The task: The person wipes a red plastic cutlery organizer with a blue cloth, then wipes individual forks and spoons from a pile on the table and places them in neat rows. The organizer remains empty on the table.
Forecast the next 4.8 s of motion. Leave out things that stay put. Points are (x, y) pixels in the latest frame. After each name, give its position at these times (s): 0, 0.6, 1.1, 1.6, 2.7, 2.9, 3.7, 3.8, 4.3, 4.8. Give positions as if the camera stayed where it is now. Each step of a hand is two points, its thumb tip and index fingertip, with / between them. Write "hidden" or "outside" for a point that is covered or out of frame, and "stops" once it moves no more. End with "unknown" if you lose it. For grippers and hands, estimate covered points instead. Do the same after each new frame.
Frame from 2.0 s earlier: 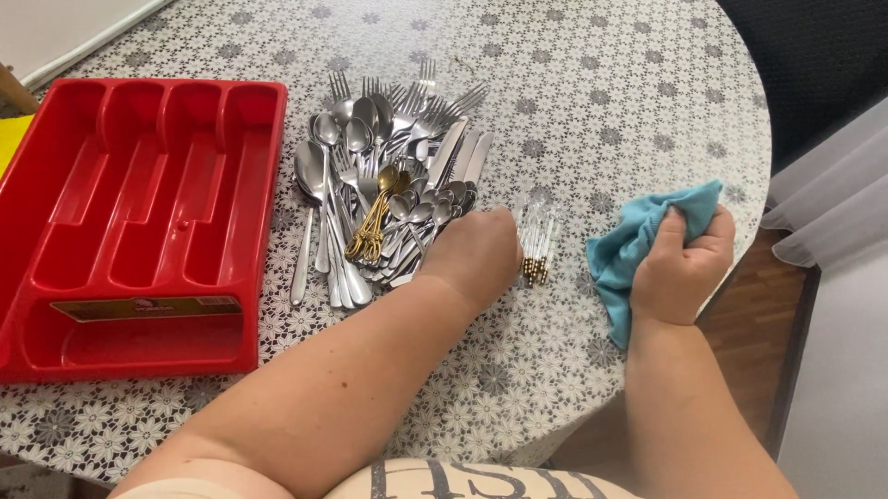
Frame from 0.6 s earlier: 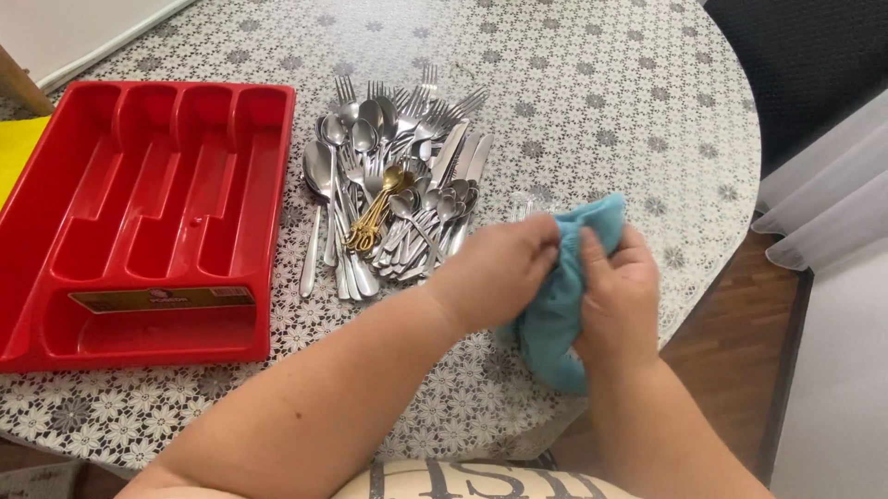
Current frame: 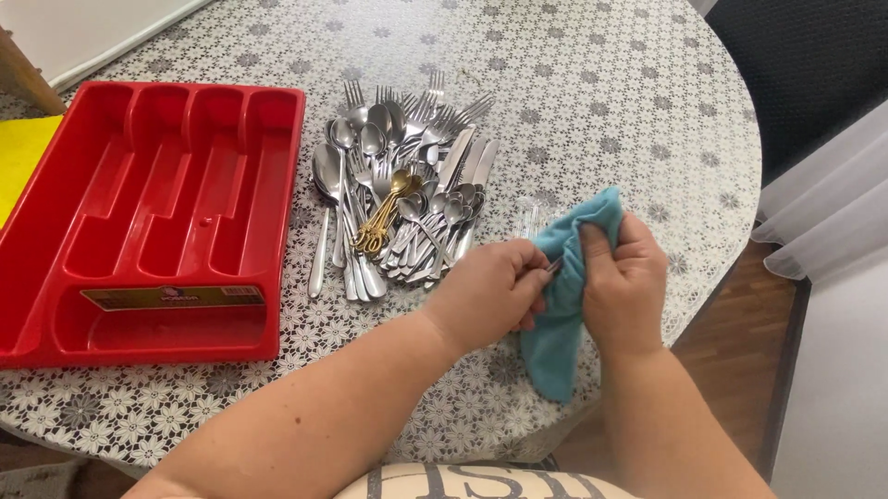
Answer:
blue cloth: (562, 288) (614, 244) (626, 248) (614, 248) (618, 244) (631, 249) (565, 265) (569, 265) (556, 268) (626, 228)
small silver teaspoon: (552, 268) (586, 252) (547, 149) (542, 169) stops
small silver teaspoon: hidden hidden hidden hidden (415, 233) (413, 220) hidden hidden hidden (578, 213)
left hand: (543, 277)/(548, 282) (559, 284)/(556, 309) (541, 179)/(526, 185) (493, 201)/(482, 201) (381, 215)/(395, 215) (391, 188)/(395, 195) (542, 249)/(545, 259) (543, 258)/(544, 265) (542, 258)/(543, 254) (550, 259)/(547, 269)
right hand: (586, 223)/(582, 233) (674, 184)/(660, 193) (665, 205)/(661, 221) (653, 204)/(647, 220) (651, 204)/(645, 218) (681, 198)/(674, 214) (609, 197)/(599, 198) (622, 194)/(605, 209) (597, 192)/(571, 216) (707, 160)/(689, 172)

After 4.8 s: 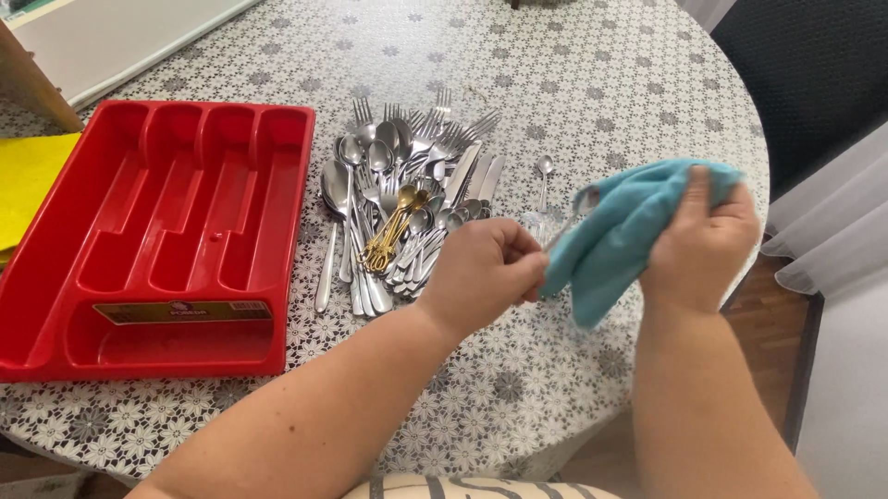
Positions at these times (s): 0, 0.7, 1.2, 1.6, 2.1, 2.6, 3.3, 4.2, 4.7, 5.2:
blue cloth: (622, 233) (614, 236) (613, 235) (622, 236) (569, 281) (544, 285) (558, 264) (633, 237) (626, 241) (625, 241)
small silver teaspoon: (570, 219) (532, 169) stops
small silver teaspoon: hidden hidden hidden hidden hidden hidden (553, 264) (544, 145) (532, 165) (532, 165)
left hand: (545, 265)/(542, 275) (536, 194)/(515, 200) (427, 211)/(400, 213) (467, 238)/(452, 247) (553, 271)/(558, 278) (530, 278)/(541, 281) (543, 279)/(552, 285) (536, 185)/(531, 189) (521, 177)/(509, 178) (420, 225)/(434, 237)
right hand: (701, 165)/(683, 176) (651, 195)/(643, 221) (649, 189)/(645, 215) (670, 191)/(661, 217) (572, 235)/(574, 233) (543, 237)/(559, 247) (583, 203)/(571, 223) (677, 199)/(668, 217) (656, 204)/(646, 217) (658, 203)/(652, 218)

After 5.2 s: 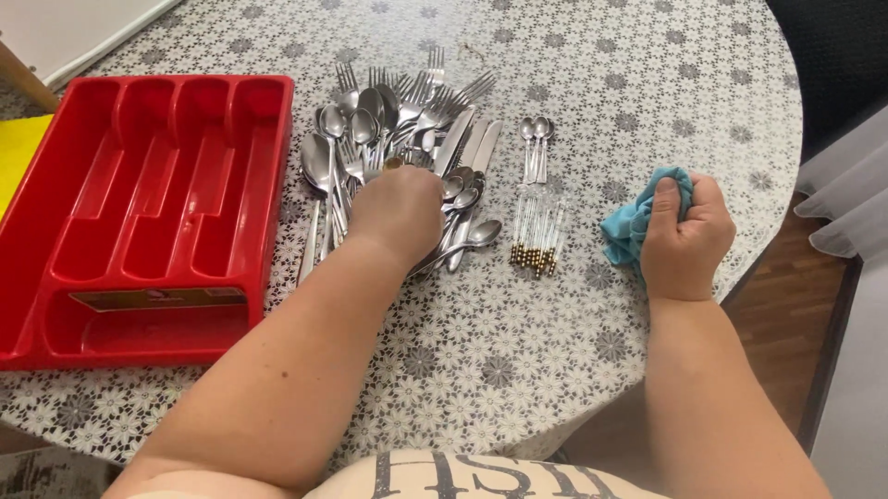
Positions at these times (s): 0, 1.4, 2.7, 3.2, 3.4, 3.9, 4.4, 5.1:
blue cloth: (633, 222) (558, 258) (626, 186) (618, 183) (613, 184) (622, 180) (577, 230) (524, 237)
small silver teaspoon: hidden (515, 253) (547, 121) (549, 132) stops
small silver teaspoon: hidden hidden hidden hidden hidden hidden (510, 200) (509, 230)
left hand: (412, 210)/(427, 222) (505, 267)/(514, 278) (524, 139)/(521, 143) (517, 134)/(513, 143) (430, 158)/(427, 171) (430, 204)/(427, 209) (487, 222)/(487, 228) (492, 248)/(505, 243)
right hand: (671, 181)/(664, 196) (622, 157)/(600, 228) (643, 167)/(644, 182) (633, 167)/(626, 175) (627, 169)/(625, 177) (634, 172)/(637, 179) (611, 177)/(591, 199) (545, 180)/(536, 174)

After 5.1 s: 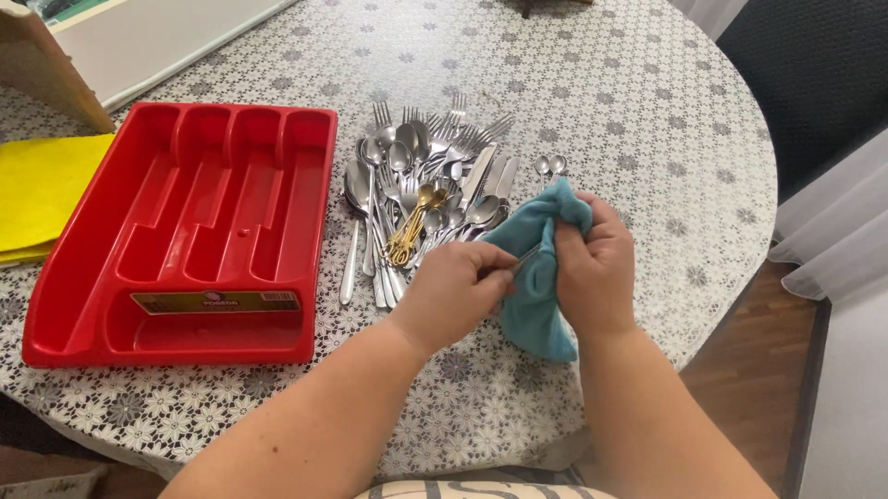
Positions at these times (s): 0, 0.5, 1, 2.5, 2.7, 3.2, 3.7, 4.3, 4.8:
blue cloth: (537, 266) (535, 278) (535, 264) (615, 230) (611, 231) (514, 281) (505, 269) (522, 266) (505, 256)
small silver teaspoon: (524, 259) (518, 257) (524, 269) (556, 179) (556, 179) hidden hidden hidden hidden
small silver teaspoon: hidden hidden hidden hidden hidden hidden (491, 241) (505, 258) (527, 247)
left hand: (509, 274)/(520, 271) (501, 276)/(509, 275) (514, 284)/(522, 286) (431, 239)/(423, 245) (424, 243)/(421, 251) (485, 240)/(487, 238) (473, 255)/(486, 252) (497, 268)/(505, 269) (496, 263)/(506, 265)
right hand: (557, 216)/(549, 211) (561, 216)/(553, 237) (553, 220)/(545, 226) (639, 192)/(637, 212) (637, 197)/(638, 219) (526, 212)/(529, 207) (543, 216)/(525, 223) (556, 214)/(546, 233) (501, 223)/(494, 232)

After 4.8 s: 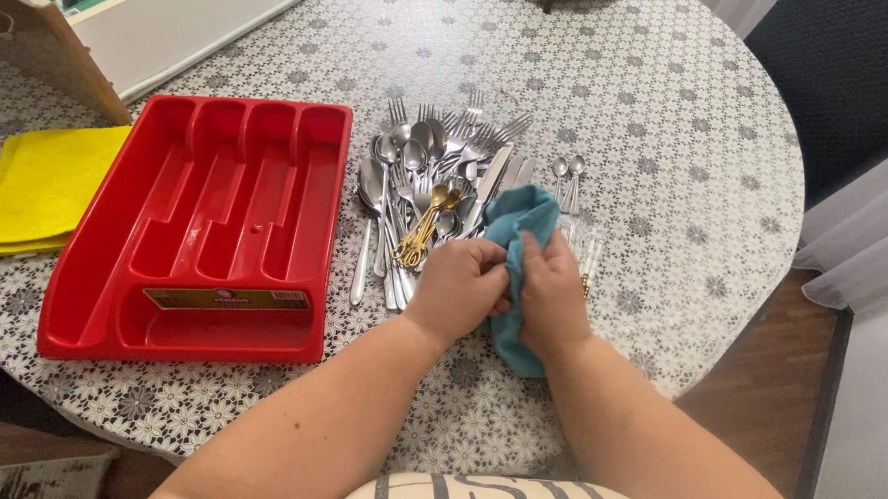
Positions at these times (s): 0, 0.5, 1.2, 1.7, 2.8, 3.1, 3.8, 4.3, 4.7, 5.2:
blue cloth: (516, 263) (610, 233) (648, 233) (643, 230) (527, 294) (542, 265) (512, 273) (547, 273) stops
small silver teaspoon: (539, 257) (563, 245) (575, 188) (583, 182) stops
small silver teaspoon: hidden hidden hidden hidden hidden (526, 264) (525, 212) (533, 259) (537, 280) (544, 216)
left hand: (506, 269)/(516, 271) (532, 288)/(537, 291) (561, 216)/(541, 215) (448, 226)/(446, 231) (526, 265)/(532, 275) (513, 274)/(523, 280) (501, 260)/(509, 274) (515, 275)/(527, 281) (524, 289)/(527, 308) (530, 285)/(537, 300)
right hand: (512, 231)/(505, 239) (664, 181)/(649, 181) (682, 200)/(669, 216) (676, 195)/(668, 216) (542, 232)/(526, 236) (561, 212)/(554, 236) (504, 247)/(494, 245) (569, 216)/(561, 224) (580, 222)/(567, 242) (568, 222)/(562, 248)

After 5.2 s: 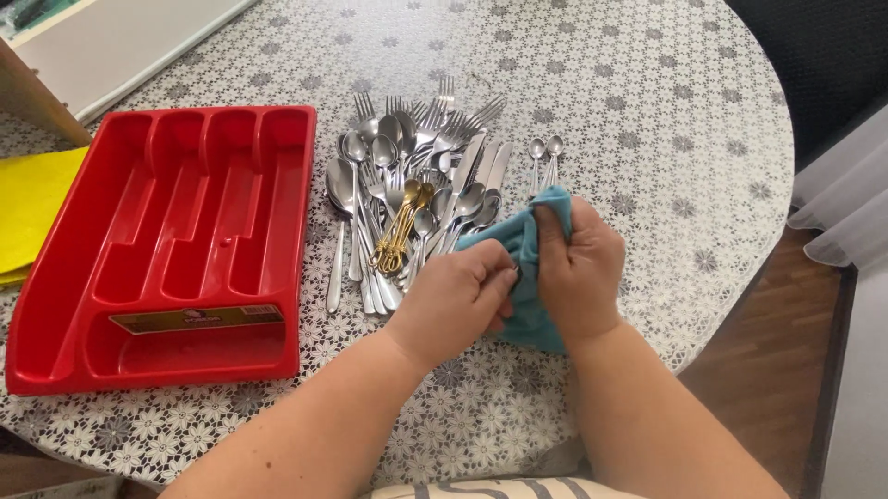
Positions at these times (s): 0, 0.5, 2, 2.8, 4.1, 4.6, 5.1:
blue cloth: (526, 263) (629, 210) (496, 264) (511, 264) (622, 220) (638, 209) (483, 272)
small silver teaspoon: (522, 198) (528, 151) (528, 163) stops
small silver teaspoon: hidden hidden hidden (502, 254) hidden (522, 164) (522, 164)
left hand: (509, 275)/(517, 289) (522, 179)/(515, 179) (475, 250)/(470, 257) (498, 262)/(507, 269) (541, 199)/(520, 202) (413, 247)/(404, 251) (420, 254)/(409, 258)
right hand: (544, 205)/(541, 232) (661, 168)/(654, 201) (489, 234)/(481, 222) (513, 209)/(504, 219) (660, 171)/(654, 195) (691, 148)/(680, 175) (506, 218)/(506, 234)

